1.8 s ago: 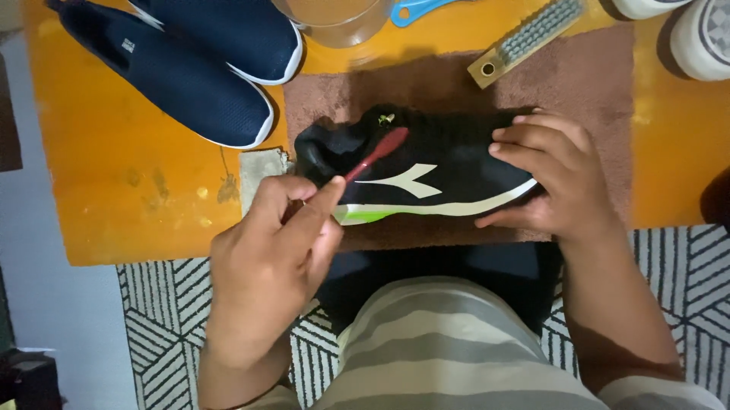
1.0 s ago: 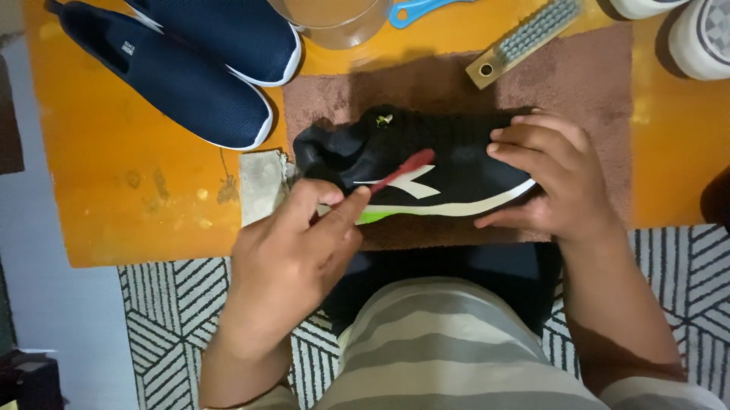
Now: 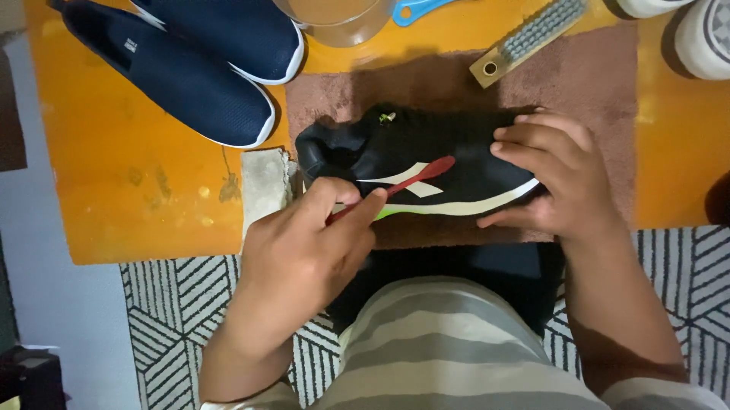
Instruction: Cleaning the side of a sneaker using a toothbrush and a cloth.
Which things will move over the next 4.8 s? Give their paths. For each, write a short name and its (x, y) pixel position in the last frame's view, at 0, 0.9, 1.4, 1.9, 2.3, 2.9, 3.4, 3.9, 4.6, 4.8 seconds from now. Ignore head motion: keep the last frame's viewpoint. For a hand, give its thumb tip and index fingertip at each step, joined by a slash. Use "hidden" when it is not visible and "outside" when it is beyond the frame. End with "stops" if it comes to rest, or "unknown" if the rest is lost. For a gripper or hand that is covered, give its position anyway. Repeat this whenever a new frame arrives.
red toothbrush: (395, 190) (361, 215) (343, 215) (340, 220) (330, 219) (315, 224) (334, 216) (352, 205) (385, 196) (353, 206)
left hand: (357, 214)/(378, 190) (318, 238)/(342, 221) (298, 242)/(322, 220) (297, 246)/(318, 226) (289, 249)/(310, 223) (280, 256)/(296, 230) (297, 242)/(313, 225) (316, 233)/(334, 211) (354, 228)/(369, 200) (313, 238)/(337, 212)

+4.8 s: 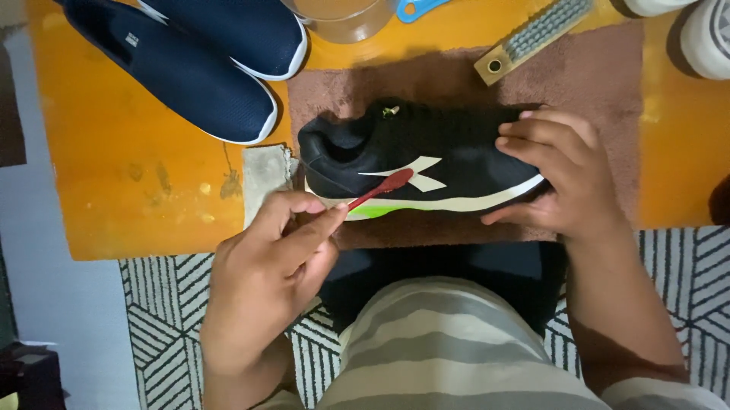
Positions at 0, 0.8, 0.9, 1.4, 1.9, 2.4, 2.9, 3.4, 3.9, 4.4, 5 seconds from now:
red toothbrush: (358, 202) (422, 197) (408, 196) (426, 205) (427, 211) (433, 216) (432, 210) (427, 216) (429, 215) (420, 209) (436, 198)
left hand: (317, 235)/(342, 208) (381, 229)/(406, 200) (370, 228)/(393, 203) (390, 234)/(410, 210) (403, 238)/(391, 214) (396, 244)/(414, 219) (397, 238)/(411, 217) (393, 242)/(409, 221) (398, 238)/(410, 224) (389, 245)/(401, 220) (399, 237)/(418, 208)

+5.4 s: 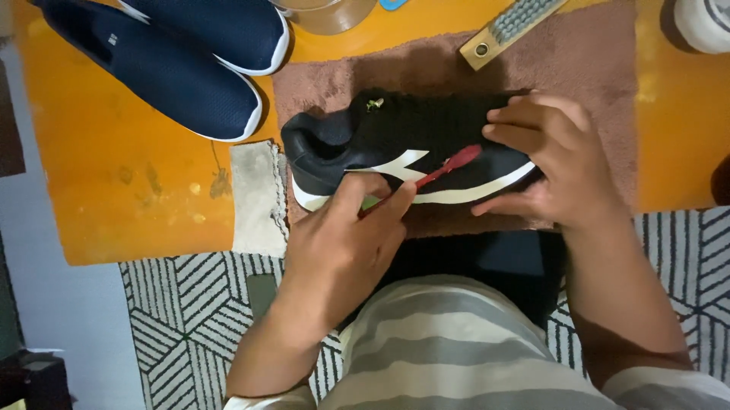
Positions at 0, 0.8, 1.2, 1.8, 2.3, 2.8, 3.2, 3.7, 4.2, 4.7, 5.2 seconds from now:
black sneaker with white and green sole: (411, 151) (409, 153) (410, 150) (410, 150) (412, 144) (414, 143) (410, 148) (408, 155) (411, 155) (409, 156) (424, 172)
red toothbrush: (423, 181) (417, 181) (413, 185) (401, 192) (241, 183) (277, 190) (305, 194) stops
small off-white cloth: (258, 197) (258, 197) (258, 197) (258, 197) (258, 197) (258, 197) (255, 189) (218, 196) (472, 131) (420, 240) (305, 272)
left hand: (389, 213)/(408, 188) (382, 214)/(401, 186) (382, 222)/(394, 191) (371, 235)/(382, 198) (244, 218)/(231, 194) (301, 197)/(302, 180) (280, 196)/(230, 168) (225, 210)/(232, 209) (439, 156)/(457, 131) (394, 260)/(417, 224) (300, 273)/(312, 257)
right hand: (474, 220)/(489, 133) (475, 221)/(489, 136) (474, 219)/(490, 134) (477, 217)/(489, 133) (478, 212)/(494, 126) (480, 205)/(499, 122) (482, 212)/(490, 125) (472, 217)/(491, 130) (474, 213)/(492, 124) (477, 212)/(491, 131) (489, 232)/(489, 160)

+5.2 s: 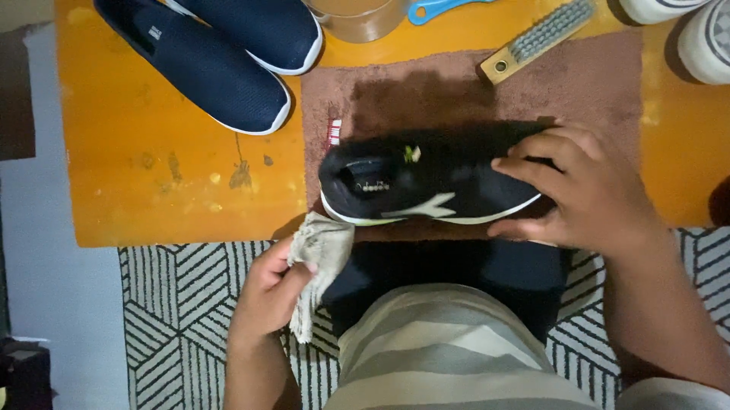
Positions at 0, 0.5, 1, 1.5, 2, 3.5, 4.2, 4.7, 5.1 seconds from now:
black sneaker with white and green sole: (439, 174) (431, 185) (430, 181) (536, 154) (516, 167) (451, 141) (441, 146) (444, 151) (439, 154)
red toothbrush: (331, 148) (331, 148) (331, 148) (331, 148) (331, 148) (291, 187) (360, 201) (366, 199) (371, 205)
small off-white cloth: (318, 262) (224, 201) (231, 194) (231, 193) (270, 196) (282, 186) stops
left hand: (312, 264)/(325, 249) (223, 201)/(225, 186) (224, 191)/(229, 171) (221, 188)/(235, 179) (263, 186)/(263, 174) (298, 206)/(298, 198) (356, 222)/(353, 204) (361, 222)/(357, 207) (368, 231)/(365, 214)
right hand: (497, 235)/(501, 165) (424, 235)/(389, 201) (403, 233)/(392, 202) (553, 198)/(592, 153) (573, 147)/(586, 162) (500, 184)/(519, 173) (480, 196)/(506, 182) (519, 201)/(531, 193) (471, 212)/(494, 108)

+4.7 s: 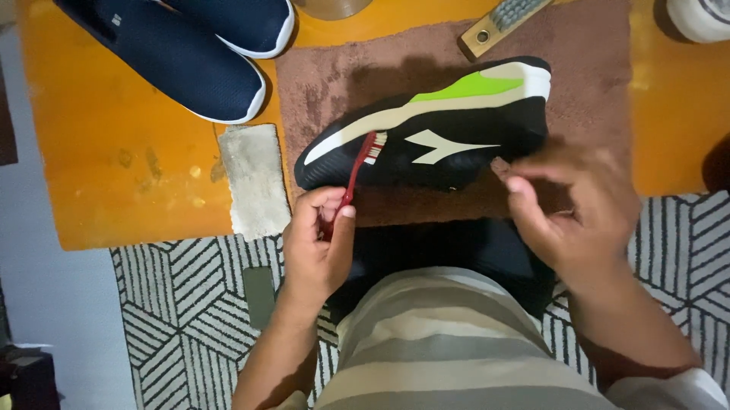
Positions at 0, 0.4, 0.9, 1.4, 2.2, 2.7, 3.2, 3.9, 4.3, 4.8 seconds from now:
red toothbrush: (351, 186) (356, 192) (370, 195) (359, 201) (374, 169) (403, 185) (389, 177) (397, 179) (404, 187) (385, 178)
left hand: (347, 210)/(342, 195) (353, 219)/(349, 201) (361, 216)/(360, 199) (346, 219)/(347, 205) (356, 202)/(363, 180) (373, 213)/(383, 190) (370, 209)/(377, 188) (371, 207)/(383, 190) (381, 215)/(388, 196) (372, 217)/(377, 196)
right hand: (509, 178)/(521, 169) (460, 193)/(478, 81) (479, 191)/(481, 83) (466, 199)/(501, 108) (431, 196)/(478, 125) (429, 189)/(480, 128) stops

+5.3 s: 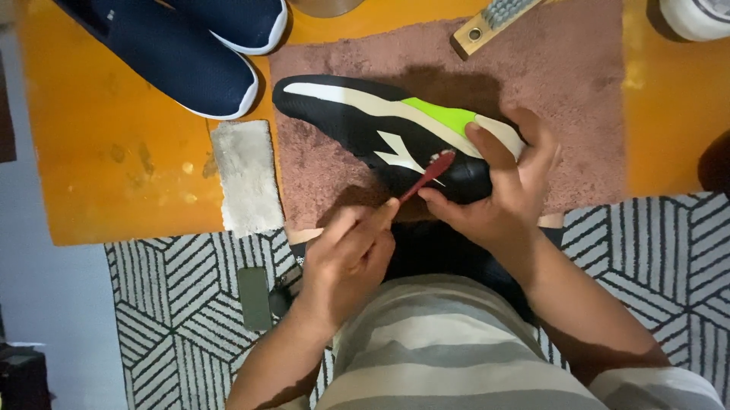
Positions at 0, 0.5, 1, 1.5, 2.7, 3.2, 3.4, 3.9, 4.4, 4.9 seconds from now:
red toothbrush: (406, 196) (388, 182) (415, 198) (391, 181) (397, 183) (405, 192) (387, 180) (409, 193) (380, 178) (364, 190)
left hand: (381, 226)/(387, 202) (369, 217)/(378, 197) (385, 226)/(395, 202) (369, 210)/(380, 192) (373, 213)/(385, 193) (372, 217)/(386, 199) (368, 211)/(376, 191) (381, 216)/(391, 196) (359, 208)/(364, 189) (346, 210)/(355, 193)

